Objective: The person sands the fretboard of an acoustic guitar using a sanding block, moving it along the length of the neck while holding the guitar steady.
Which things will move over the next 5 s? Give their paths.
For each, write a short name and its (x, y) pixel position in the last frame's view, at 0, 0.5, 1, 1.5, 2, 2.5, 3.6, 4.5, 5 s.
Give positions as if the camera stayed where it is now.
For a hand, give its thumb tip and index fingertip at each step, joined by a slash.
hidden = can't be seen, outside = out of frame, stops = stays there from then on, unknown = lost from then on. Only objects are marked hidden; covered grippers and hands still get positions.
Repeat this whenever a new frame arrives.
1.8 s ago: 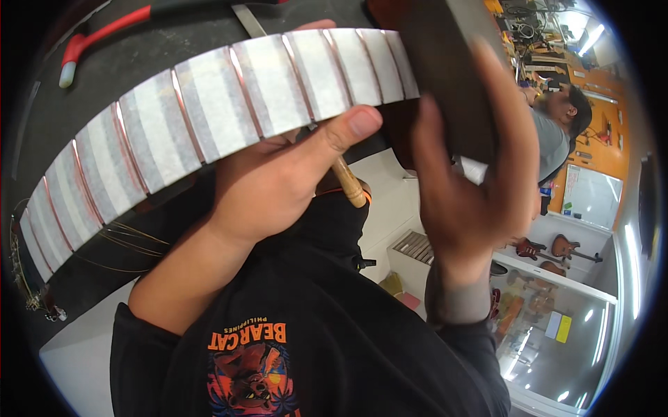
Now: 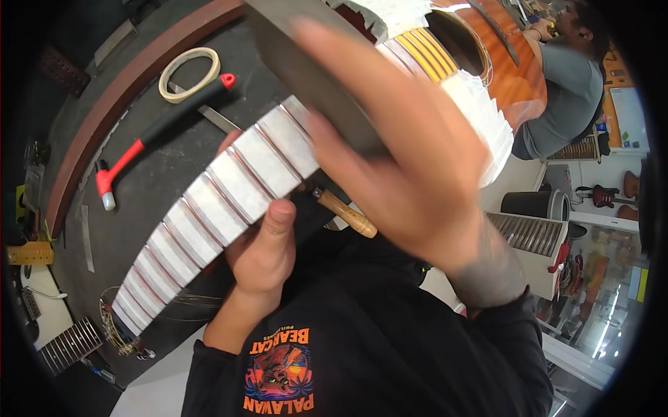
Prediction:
dark sanding block: (318, 78) (376, 124) (428, 194) (427, 168) (407, 164) (442, 210) (290, 61) (287, 71) (310, 81)
acoustic guitar with taped fretboard: (391, 60) (324, 111) (347, 103) (346, 96) (349, 88) (344, 94) (289, 143) (284, 148) (284, 142)
left hand: (277, 206)/(237, 134) (290, 202)/(244, 130) (293, 197)/(245, 131) (280, 210)/(236, 132) (267, 200)/(236, 136) (248, 226)/(245, 147) (269, 223)/(241, 140) (257, 230)/(236, 139) (273, 232)/(239, 144)
right hand: (349, 133)/(346, 64) (379, 160)/(385, 98) (420, 216)/(454, 180) (409, 220)/(464, 175) (395, 198)/(414, 155) (427, 227)/(475, 197) (325, 120)/(316, 29) (318, 127)/(307, 41) (327, 132)/(331, 49)

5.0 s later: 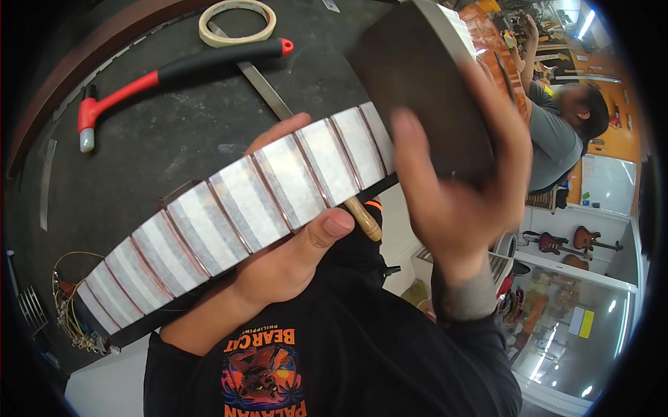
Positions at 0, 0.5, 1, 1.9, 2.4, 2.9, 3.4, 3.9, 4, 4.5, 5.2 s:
dark sanding block: (428, 94) (450, 152) (468, 188) (419, 77) (410, 67) (414, 78) (447, 142) (465, 198) (456, 160) (423, 86) (460, 218)
acoustic guitar with taped fretboard: (378, 136) (385, 136) (406, 121) (376, 135) (368, 138) (370, 139) (378, 138) (405, 127) (392, 140) (375, 139) (415, 120)
left hand: (360, 225)/(296, 117) (364, 226)/(298, 116) (371, 231)/(302, 119) (360, 223)/(297, 113) (357, 219)/(296, 113) (361, 218)/(306, 116) (361, 219)/(304, 114) (375, 223)/(311, 114) (371, 221)/(310, 116) (360, 221)/(300, 113) (370, 236)/(299, 122)
right hand: (407, 140)/(477, 88) (423, 166)/(504, 126) (440, 199)/(507, 173) (405, 115)/(466, 47) (398, 105)/(452, 37) (401, 122)/(451, 63) (411, 157)/(482, 116) (430, 203)/(508, 185) (420, 174)/(495, 139) (402, 129)/(480, 67) (422, 231)/(505, 217)

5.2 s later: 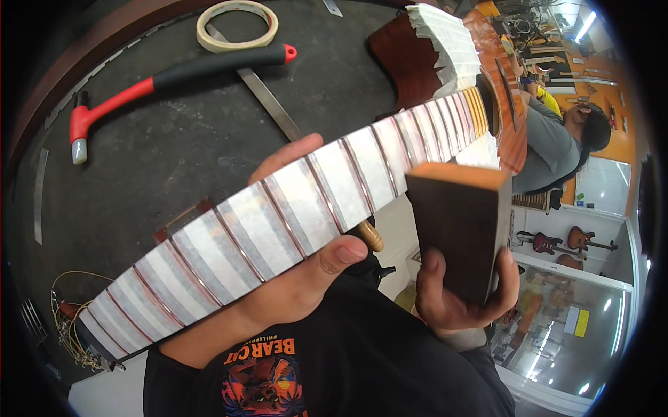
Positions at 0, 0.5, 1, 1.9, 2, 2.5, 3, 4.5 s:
dark sanding block: (459, 229) (462, 223) (456, 220) (461, 207) (462, 196) (438, 126) (435, 101) (436, 98)
acoustic guitar with taped fretboard: (417, 136) (449, 137) (463, 134) (431, 116) (421, 110) (380, 146) (376, 152) (375, 150)
left hand: (374, 252)/(300, 135) (347, 251)/(278, 134) (333, 249)/(267, 134) (348, 256)/(278, 143) (351, 259)/(281, 142) (374, 262)/(314, 141) (378, 255)/(317, 137) (374, 253)/(305, 133)
right hand: (422, 241)/(504, 229) (416, 220)/(508, 199) (413, 228)/(487, 213) (422, 225)/(495, 197) (424, 219)/(504, 184) (425, 171)/(481, 117) (416, 153)/(493, 97) (421, 135)/(501, 76)

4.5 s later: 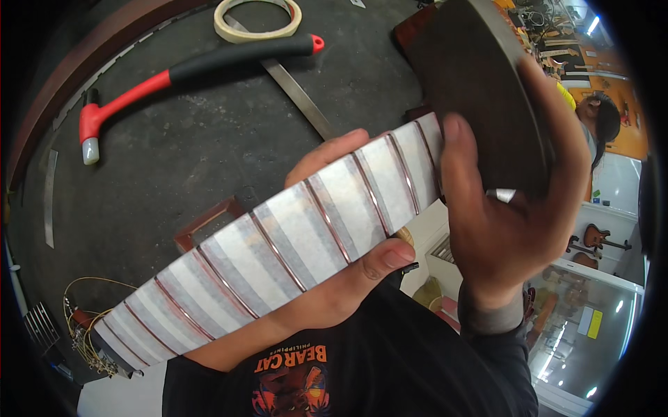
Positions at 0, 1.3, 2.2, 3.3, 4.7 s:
dark sanding block: (485, 99) (494, 148) (480, 111) (517, 225) (466, 84)
acoustic guitar with taped fretboard: (430, 154) (445, 172) (468, 191) (489, 180) (401, 159)
left hand: (421, 263)/(344, 130) (406, 255)/(334, 121) (388, 248)/(332, 109) (289, 416)/(127, 394) (239, 310)/(166, 210)
right hand: (467, 137)/(553, 82) (461, 178)/(554, 144) (449, 147)/(535, 104) (487, 240)/(559, 221) (455, 152)/(527, 104)

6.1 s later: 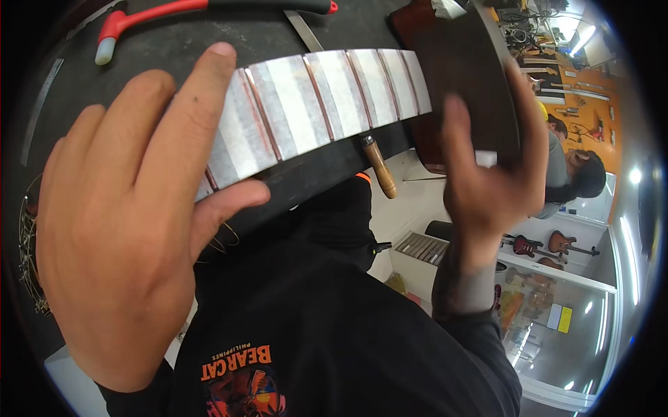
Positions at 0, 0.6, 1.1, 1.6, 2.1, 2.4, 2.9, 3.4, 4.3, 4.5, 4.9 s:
dark sanding block: (467, 89) (482, 120) (472, 103) (494, 149) (477, 144) (472, 118) (470, 118) (459, 78) (437, 35) (464, 149) (466, 156)
acoustic guitar with taped fretboard: (415, 81) (424, 90) (414, 89) (453, 82) (448, 81) (411, 90) (409, 88) (401, 84) (371, 88) (424, 78) (423, 79)
left hand: (240, 183)/(233, 44) (235, 193)/(220, 62) (240, 195)/(214, 62) (252, 204)/(202, 70) (256, 207)/(195, 70) (245, 205)/(209, 56) (244, 203)/(215, 54) (248, 203)/(221, 49) (248, 200)/(208, 63) (254, 204)/(213, 68) (254, 204)/(215, 65)
right hand: (455, 92)/(505, 54) (455, 125)/(514, 101) (444, 115)/(507, 86) (464, 172)/(527, 159) (454, 166)/(520, 142) (437, 131)/(511, 101) (444, 131)/(501, 100) (441, 107)/(498, 68) (436, 110)/(507, 68) (441, 154)/(506, 118) (440, 160)/(504, 130)

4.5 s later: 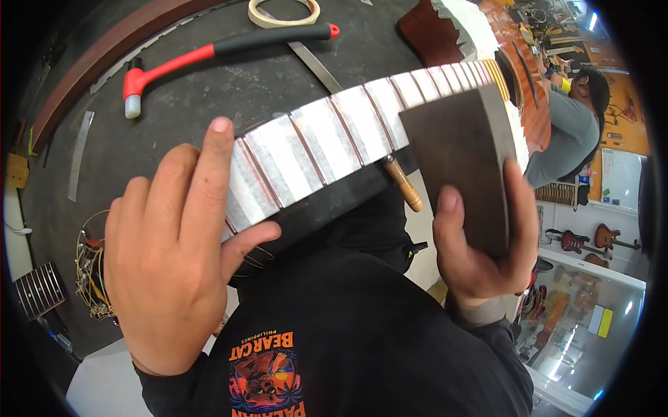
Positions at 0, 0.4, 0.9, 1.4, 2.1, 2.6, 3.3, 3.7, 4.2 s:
dark sanding block: (461, 162) (465, 168) (463, 168) (494, 197) (455, 139) (405, 44) (461, 165) (460, 154) (463, 172)
acoustic guitar with taped fretboard: (420, 89) (416, 89) (426, 90) (440, 100) (455, 81) (358, 112) (415, 92) (404, 90) (396, 97)
left hand: (267, 230)/(215, 125) (267, 230)/(216, 123) (262, 228)/(216, 124) (259, 229)/(213, 127) (213, 287)/(138, 136) (170, 316)/(129, 199) (179, 319)/(133, 190) stops
right hand: (441, 168)/(503, 123) (442, 173)/(502, 136) (438, 171)/(503, 134) (473, 221)/(545, 201) (429, 179)/(493, 147) (396, 103)/(436, 38) (432, 169)/(502, 131) (432, 163)/(501, 119) (445, 175)/(510, 135)

